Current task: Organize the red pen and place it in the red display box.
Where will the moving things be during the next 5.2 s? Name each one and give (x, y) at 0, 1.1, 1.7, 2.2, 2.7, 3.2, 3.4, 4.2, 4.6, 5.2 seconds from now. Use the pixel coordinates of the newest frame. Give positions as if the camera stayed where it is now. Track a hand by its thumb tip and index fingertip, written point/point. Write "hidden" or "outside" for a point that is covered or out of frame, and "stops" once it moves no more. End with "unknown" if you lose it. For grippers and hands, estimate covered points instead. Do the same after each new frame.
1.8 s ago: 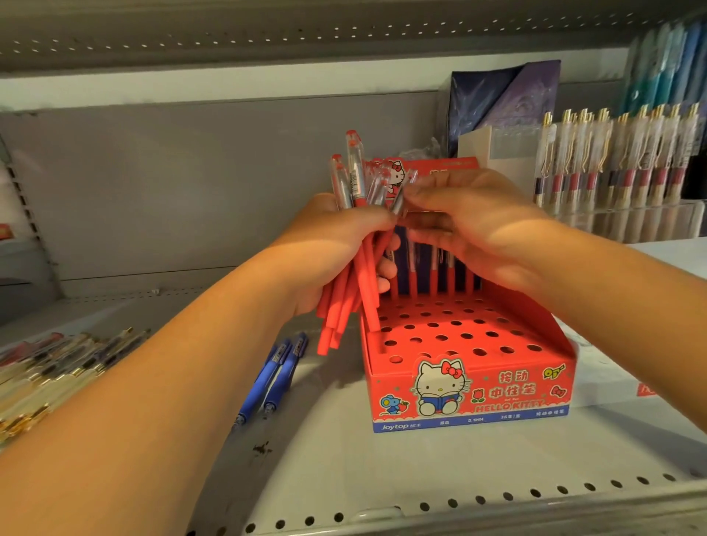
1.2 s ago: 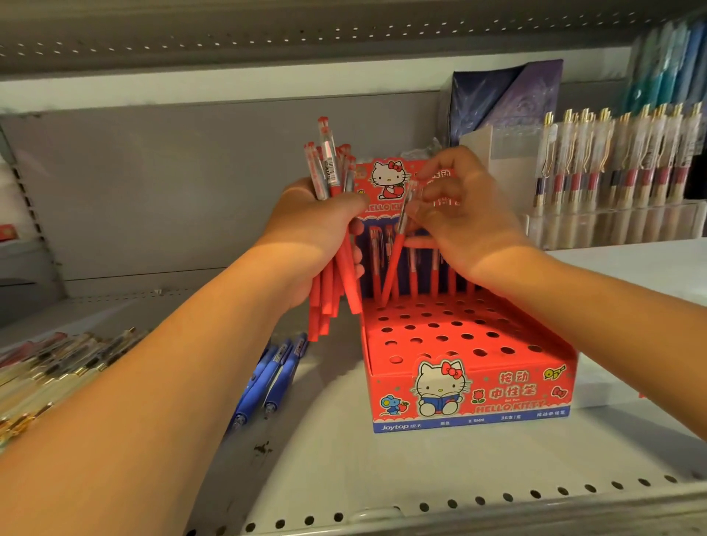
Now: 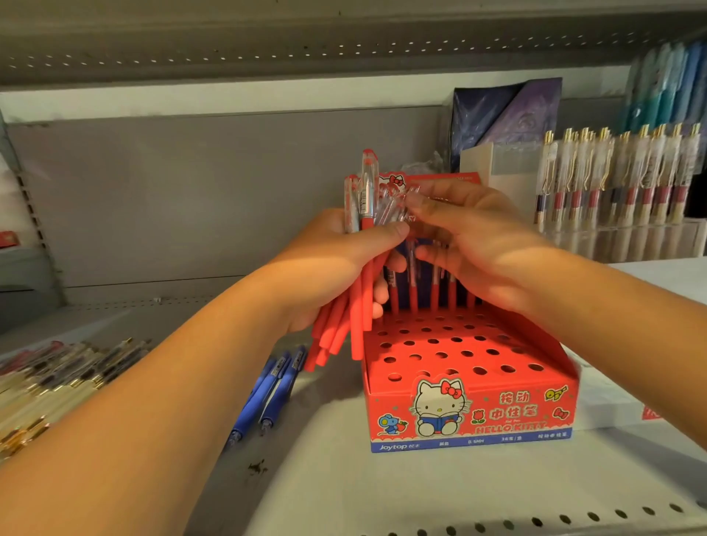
bunch of red pens: (353, 271) (337, 259) (353, 274) (350, 268) (338, 260) (345, 263) (348, 266) (352, 268) (335, 266) (336, 261)
red pen: hidden (412, 277) (399, 282) stops
red pen: hidden hidden hidden (390, 254) (436, 248) (424, 276) (429, 278) (418, 280) stops
red pen: hidden hidden hidden hidden hidden hidden hidden (386, 248) (431, 242) (438, 273)
left hand: (409, 225)/(402, 251) (377, 198)/(371, 223) (406, 231)/(403, 248) (396, 211)/(392, 243) (376, 209)/(372, 211) (388, 211)/(381, 228) (394, 215)/(387, 234) (407, 216)/(399, 239) (376, 218)/(372, 238) (376, 212)/(370, 232)
right hand: (402, 199)/(402, 194) (401, 226)/(418, 211) (394, 215)/(393, 194) (407, 199)/(410, 189) (430, 184)/(436, 173) (400, 229)/(420, 221) (411, 233)/(437, 228) (411, 206)/(405, 186) (442, 177)/(431, 162) (431, 219)/(414, 218)

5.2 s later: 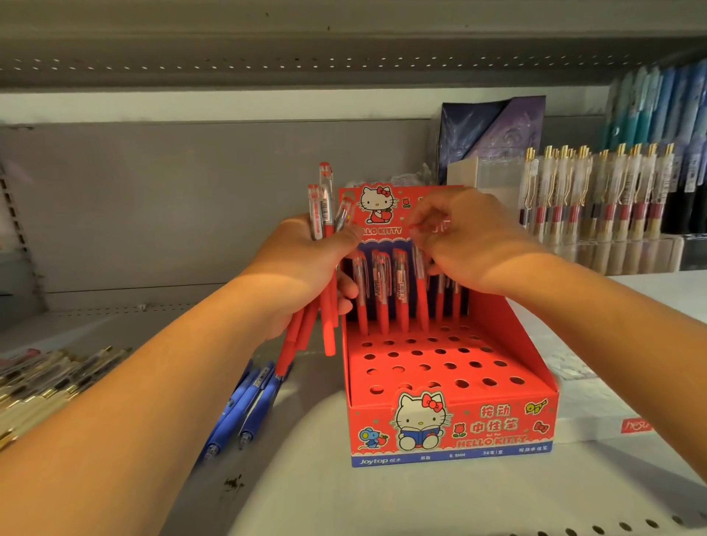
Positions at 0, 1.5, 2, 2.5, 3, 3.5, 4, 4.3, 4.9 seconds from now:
bunch of red pens: (320, 271) (323, 260) (324, 257) (326, 259) (336, 267) (321, 258) (319, 254) (317, 253) (324, 260)
red pen: hidden (426, 255) (439, 273) (440, 287) stops
red pen: hidden hidden hidden hidden (354, 267) (414, 240) (460, 266) (463, 273) (464, 288)
left hand: (361, 223)/(355, 243) (359, 203)/(357, 211) (362, 203)/(358, 211) (368, 206)/(368, 216) (386, 216)/(386, 243) (360, 213)/(364, 226) (360, 211)/(359, 222) (358, 212)/(356, 224) (370, 216)/(361, 233)
right hand: (416, 230)/(399, 230) (420, 190)/(425, 179) (418, 216)/(427, 202) (426, 237)/(432, 234) (404, 215)/(396, 206) (437, 169)/(429, 157) (449, 208)/(441, 200) (452, 211)/(448, 203) (459, 241)/(481, 235)

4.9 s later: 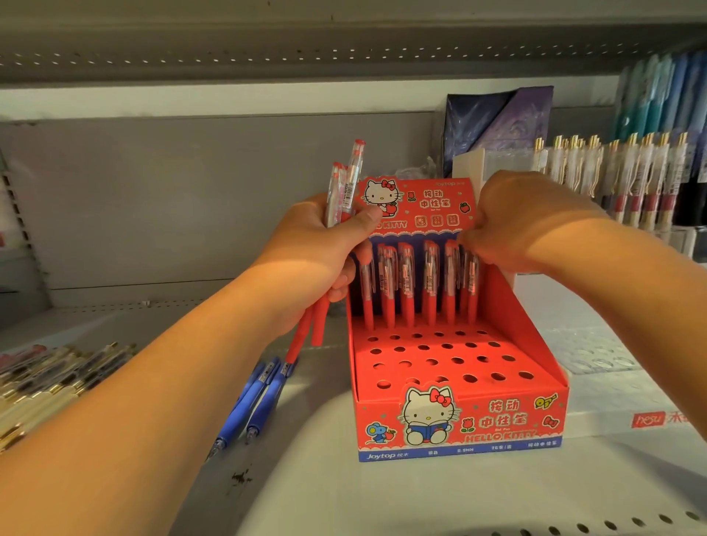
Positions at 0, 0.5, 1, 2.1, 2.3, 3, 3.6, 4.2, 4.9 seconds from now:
bunch of red pens: (329, 254) (337, 264) (342, 269) (331, 248) (328, 232) (345, 247) (343, 232) (358, 244) hidden
red pen: hidden hidden (360, 269) (372, 287) (367, 288) (369, 297) stops
red pen: hidden hidden hidden hidden hidden (394, 220) (404, 268) (393, 293) (393, 293)
left hand: (376, 209)/(367, 226) (385, 199)/(387, 233) (385, 202)/(407, 222) (347, 217)/(359, 216) (340, 200)/(354, 199) (369, 201)/(383, 212) (362, 190)/(385, 186) (370, 210)/(393, 207) (385, 209)/(405, 200)
right hand: (466, 234)/(489, 228) (376, 231)/(367, 209) (378, 244)/(373, 221) (385, 257)/(362, 229) (379, 259)/(350, 229) (427, 169)/(433, 150) (398, 216)/(411, 199) (403, 214)/(389, 207) (435, 152)/(448, 144)

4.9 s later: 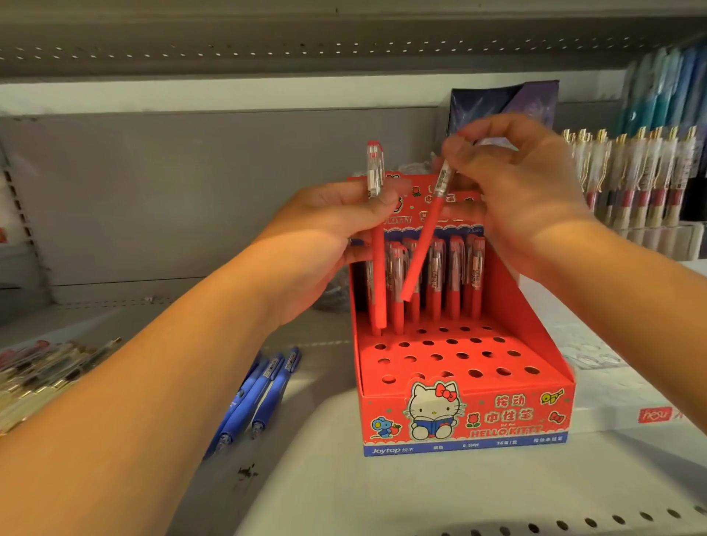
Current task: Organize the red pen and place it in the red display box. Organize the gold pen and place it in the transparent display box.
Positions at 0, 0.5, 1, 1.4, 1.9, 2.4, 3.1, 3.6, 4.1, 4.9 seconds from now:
red pen: (431, 221) (421, 272) (422, 284) (423, 289) (423, 289) (423, 289) (423, 289) (423, 289) (423, 289) hidden
red pen: (378, 234) (380, 244) (391, 254) (406, 265) (449, 253) (442, 265) (444, 286) (443, 289) (443, 289) hidden
left hand: (391, 203)/(411, 194) (387, 207)/(408, 210) (401, 225)/(397, 186) (418, 251)/(405, 181) (372, 289)/(369, 270) (356, 310)/(382, 291) (355, 306)/(379, 289) (348, 295)/(338, 276) outside outside
right hand: (441, 146)/(455, 138) (403, 223)/(419, 207) (408, 217)/(427, 235) (389, 207)/(397, 184) (436, 200)/(443, 179) (438, 209)/(444, 189) (443, 240)/(446, 225) (426, 245)/(408, 221) (86, 377)/(97, 360) outside

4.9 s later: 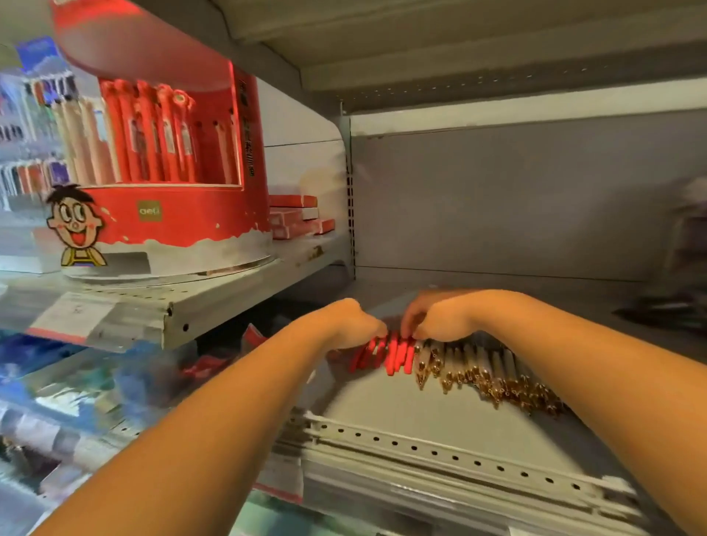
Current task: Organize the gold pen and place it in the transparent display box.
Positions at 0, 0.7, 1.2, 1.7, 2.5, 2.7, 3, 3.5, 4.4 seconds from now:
bunch of red pens: (384, 349) (374, 344) (381, 348) (396, 329) (394, 307) (418, 291) (509, 261) outside outside
red pen: hidden (397, 350) (411, 352) (408, 355) (442, 280) (475, 254) (611, 271) outside outside
left hand: (384, 329)/(369, 339) (384, 341)/(371, 359) (397, 343)/(378, 363) (382, 345)/(384, 333) (407, 302)/(401, 317) (431, 289)/(437, 287) (539, 252)/(536, 249) outside outside
right hand: (411, 331)/(401, 337) (404, 338)/(411, 341) (403, 344)/(422, 345) (398, 343)/(413, 338) (452, 275)/(453, 288) (492, 264)/(488, 271) (613, 285)/(607, 270) outside outside

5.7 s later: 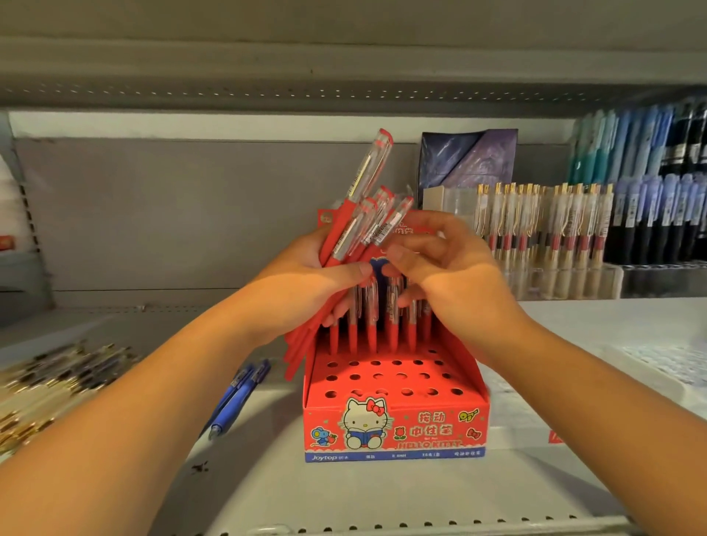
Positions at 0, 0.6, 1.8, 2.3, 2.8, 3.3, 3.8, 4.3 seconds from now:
bunch of red pens: (342, 254) (339, 272) (328, 272) (334, 274) (298, 250) (299, 252) (302, 255) (313, 256)
red pen: (370, 252) (391, 262) (431, 309) (430, 319) (430, 319) hidden hidden hidden
red pen: hidden hidden hidden hidden (365, 267) (345, 307) (332, 316) (330, 326)
left hand: (368, 266)/(371, 258) (374, 273)/(372, 277) (356, 273)/(358, 266) (368, 272)/(364, 275) (337, 237)/(328, 249) (338, 234)/(329, 247) (337, 236)/(330, 247) (353, 238)/(357, 249)
right hand: (387, 249)/(401, 221) (420, 232)/(438, 206) (449, 286)/(426, 276) (372, 232)/(375, 227) (381, 227)/(394, 215) (349, 267)/(371, 241) (331, 291)/(341, 274) (335, 271)/(342, 244)

